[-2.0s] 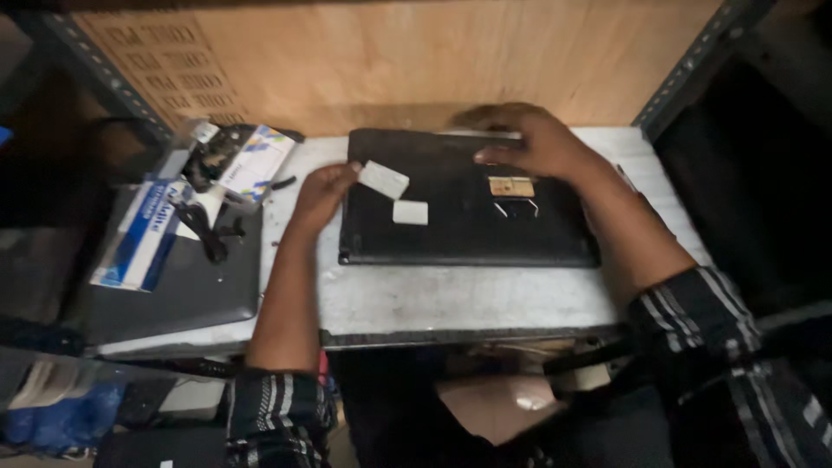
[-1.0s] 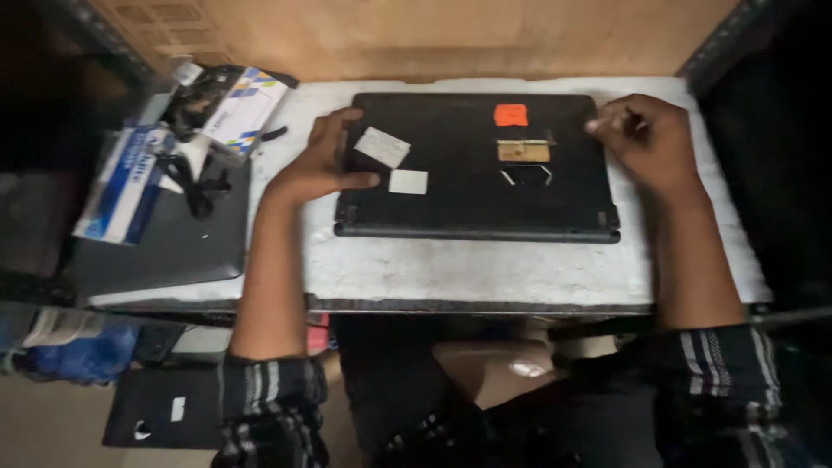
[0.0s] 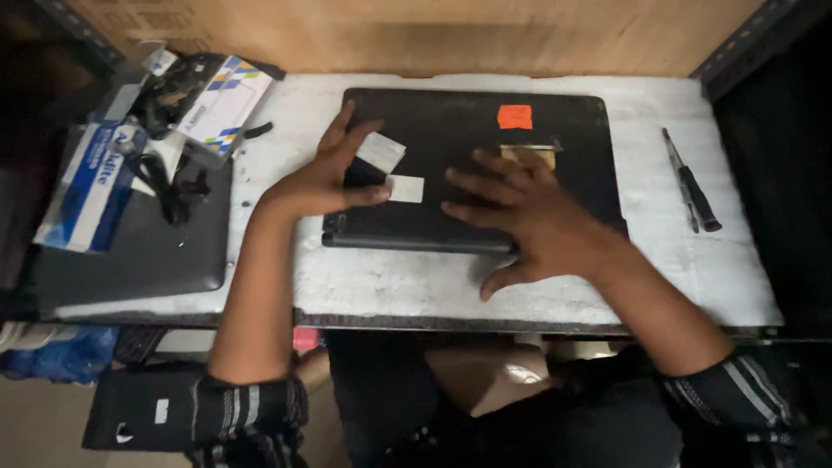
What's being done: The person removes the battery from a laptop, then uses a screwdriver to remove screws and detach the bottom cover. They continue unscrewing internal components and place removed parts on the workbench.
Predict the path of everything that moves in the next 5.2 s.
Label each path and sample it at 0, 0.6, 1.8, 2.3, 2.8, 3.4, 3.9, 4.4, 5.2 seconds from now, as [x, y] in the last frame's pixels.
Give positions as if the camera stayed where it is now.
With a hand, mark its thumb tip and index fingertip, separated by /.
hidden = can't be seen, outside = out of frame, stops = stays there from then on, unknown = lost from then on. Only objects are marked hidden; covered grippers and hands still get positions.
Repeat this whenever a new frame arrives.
black laptop with stickers: [476, 169] [482, 186] [485, 177] stops
thin metal pry tool: [684, 195] [684, 195] [684, 195] [684, 195] [684, 195] [684, 195] [684, 195] [684, 195] [676, 168]
left hand: [388, 201]/[380, 121] [360, 138]/[370, 123] [376, 151]/[380, 125] [469, 270]/[469, 218] [454, 267]/[464, 226] [454, 273]/[465, 232] [492, 277]/[486, 223] [498, 248]/[494, 220] [461, 239]/[478, 204]
right hand: [486, 296]/[452, 206] [480, 260]/[458, 221] [462, 223]/[476, 213] [476, 207]/[482, 207] [478, 211]/[477, 209] [489, 294]/[488, 218] [495, 292]/[479, 219] [531, 285]/[484, 203] [688, 182]/[714, 190]

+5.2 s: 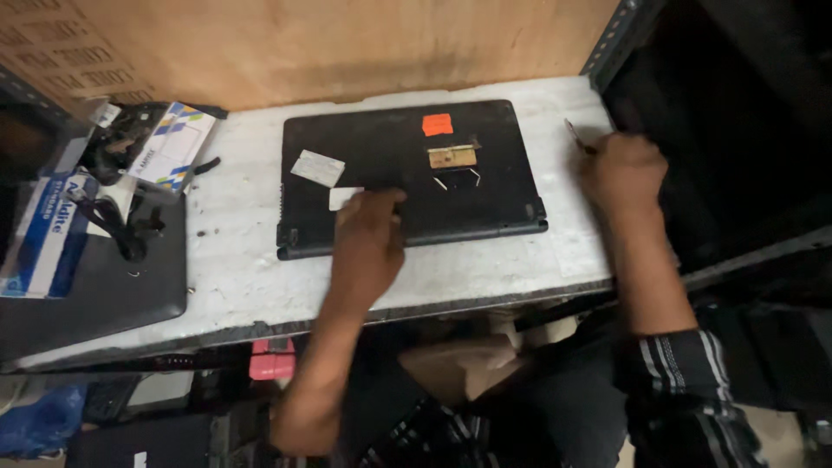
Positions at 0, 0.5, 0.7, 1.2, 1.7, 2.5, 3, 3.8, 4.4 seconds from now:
thin metal pry tool: [571, 145] [563, 131] [564, 124] [567, 128] [516, 151] [494, 176] [503, 179] [501, 145] hidden
left hand: [390, 230]/[398, 197] [399, 202]/[336, 129] [397, 207]/[337, 128] [398, 209]/[347, 131] [398, 207]/[343, 131] [399, 207]/[347, 130] [399, 207]/[346, 130] [401, 205]/[347, 131] [300, 157]/[311, 139]
right hand: [582, 155]/[604, 159] [586, 153]/[592, 154] [580, 137]/[589, 136] [552, 137]/[552, 124] [505, 179]/[500, 159] [496, 180]/[500, 164] [501, 188]/[514, 181] [489, 170]/[498, 164] [412, 190]/[401, 200]

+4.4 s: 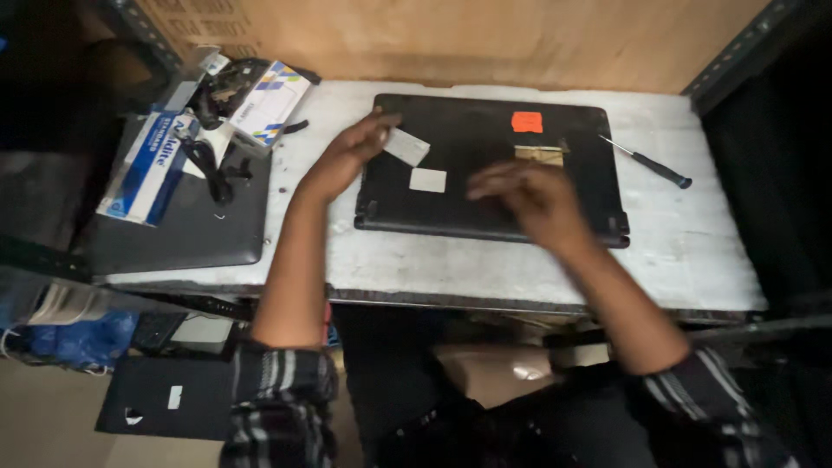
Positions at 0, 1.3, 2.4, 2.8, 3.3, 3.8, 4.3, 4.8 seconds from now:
long black laptop battery: [481, 229] [481, 229] [484, 234] [478, 253] [485, 281] [586, 198] [723, 148] [712, 136]
thin metal pry tool: hidden [536, 137] hidden hidden hidden hidden [740, 174] [700, 180]
left hand: [389, 134]/[399, 118] [395, 131]/[397, 122] [427, 262]/[426, 214] [423, 274]/[419, 231] [371, 199]/[374, 184] [398, 210]/[374, 173] [398, 212]/[375, 171] [374, 194]/[363, 171]
right hand: [502, 183]/[488, 192] [524, 154]/[522, 161] [539, 265]/[577, 261] [537, 280]/[572, 271] [554, 297]/[568, 287] [637, 252]/[660, 275] [716, 206]/[729, 214] [678, 192]/[694, 196]

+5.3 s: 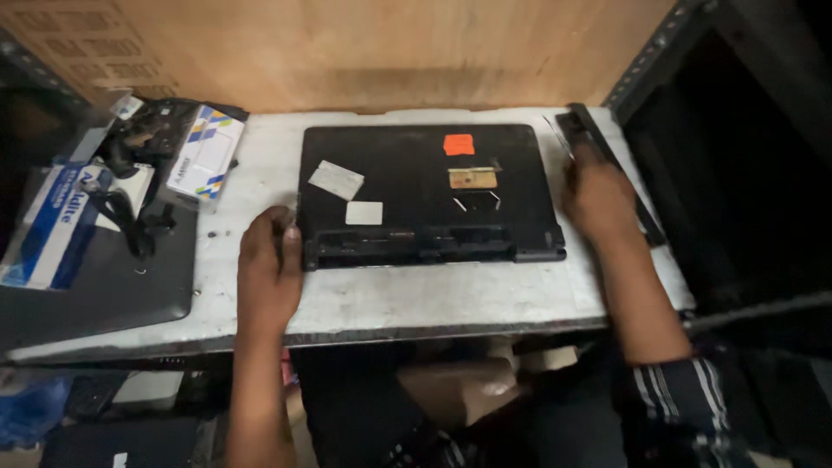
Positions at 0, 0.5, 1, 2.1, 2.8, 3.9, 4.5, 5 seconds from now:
black laptop with stickers: [426, 194] [427, 193] [426, 194] [429, 212] [429, 211] [424, 259] [410, 258] [404, 238]
black-handled screwdriver: [560, 140] [564, 173] [578, 178] [560, 179] [592, 176] [513, 317] [484, 182] hidden
left hand: [291, 228]/[282, 210] [303, 129]/[293, 111] [320, 141]/[306, 111] [333, 148]/[328, 153] [332, 145]/[331, 150] [357, 203]/[361, 200] [332, 187]/[346, 187] [304, 153]/[274, 173]
right hand: [569, 170]/[576, 159] [557, 188]/[570, 163] [577, 168]/[587, 137] [558, 193]/[570, 179] [576, 181]/[599, 172] [472, 325]/[485, 315] [447, 218]/[464, 189] [518, 308]/[506, 267]

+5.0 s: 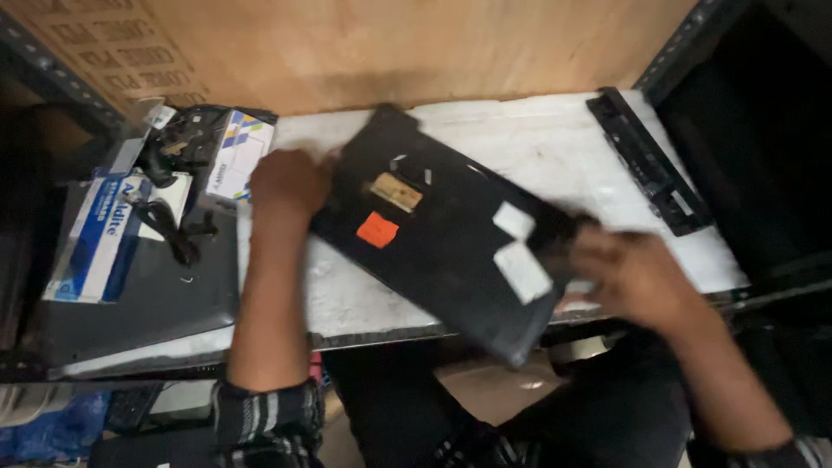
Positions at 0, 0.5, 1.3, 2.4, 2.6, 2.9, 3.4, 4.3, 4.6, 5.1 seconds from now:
black laptop with stickers: [449, 234] [454, 183] [465, 185] [458, 183] stops
black-handled screwdriver: hidden hidden [573, 110] [389, 192] [387, 201] [382, 203] [378, 205] [378, 201] [377, 204] [383, 205]
left hand: [339, 154]/[308, 176] [347, 151]/[320, 174] [390, 159]/[378, 152] [372, 160]/[374, 145] [372, 158]/[370, 149] [373, 154]/[367, 142] [375, 152]/[367, 138] [374, 222]/[383, 210] [374, 227]/[395, 191] [379, 235]/[380, 219]
right hand: [571, 299]/[557, 258] [582, 92]/[579, 73] [571, 127]/[559, 96] [384, 193]/[373, 154] [387, 189]/[373, 157] [377, 211]/[368, 159] [370, 221]/[363, 171] [385, 208]/[369, 165] [384, 202]/[365, 170] [375, 237]/[365, 181]

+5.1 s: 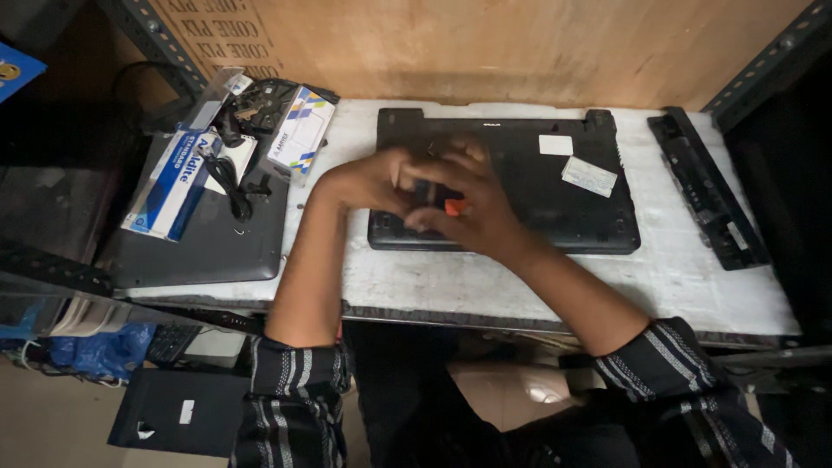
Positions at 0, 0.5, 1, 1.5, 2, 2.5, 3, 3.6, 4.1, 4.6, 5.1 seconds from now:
black-handled screwdriver: [426, 195] [424, 195] [422, 193] [419, 192] [489, 168] [533, 184] [537, 187] [556, 182] [537, 194] stops
left hand: [418, 224]/[422, 209] [412, 215]/[442, 185] [413, 213]/[428, 189] [417, 228]/[438, 193] [446, 200]/[469, 186] [485, 202]/[506, 192] [484, 203]/[501, 198] [484, 204]/[508, 195] [489, 196]/[507, 187] [520, 201]/[531, 176] [528, 216]/[538, 179]
right hand: [414, 223]/[413, 168] [419, 201]/[413, 158] [419, 202]/[413, 156] [414, 229]/[410, 175] [491, 172]/[497, 124] [531, 182]/[534, 142] [514, 182]/[539, 136] [532, 164]/[582, 127] [524, 190]/[542, 162] [529, 212]/[532, 162] [538, 183]/[535, 151]

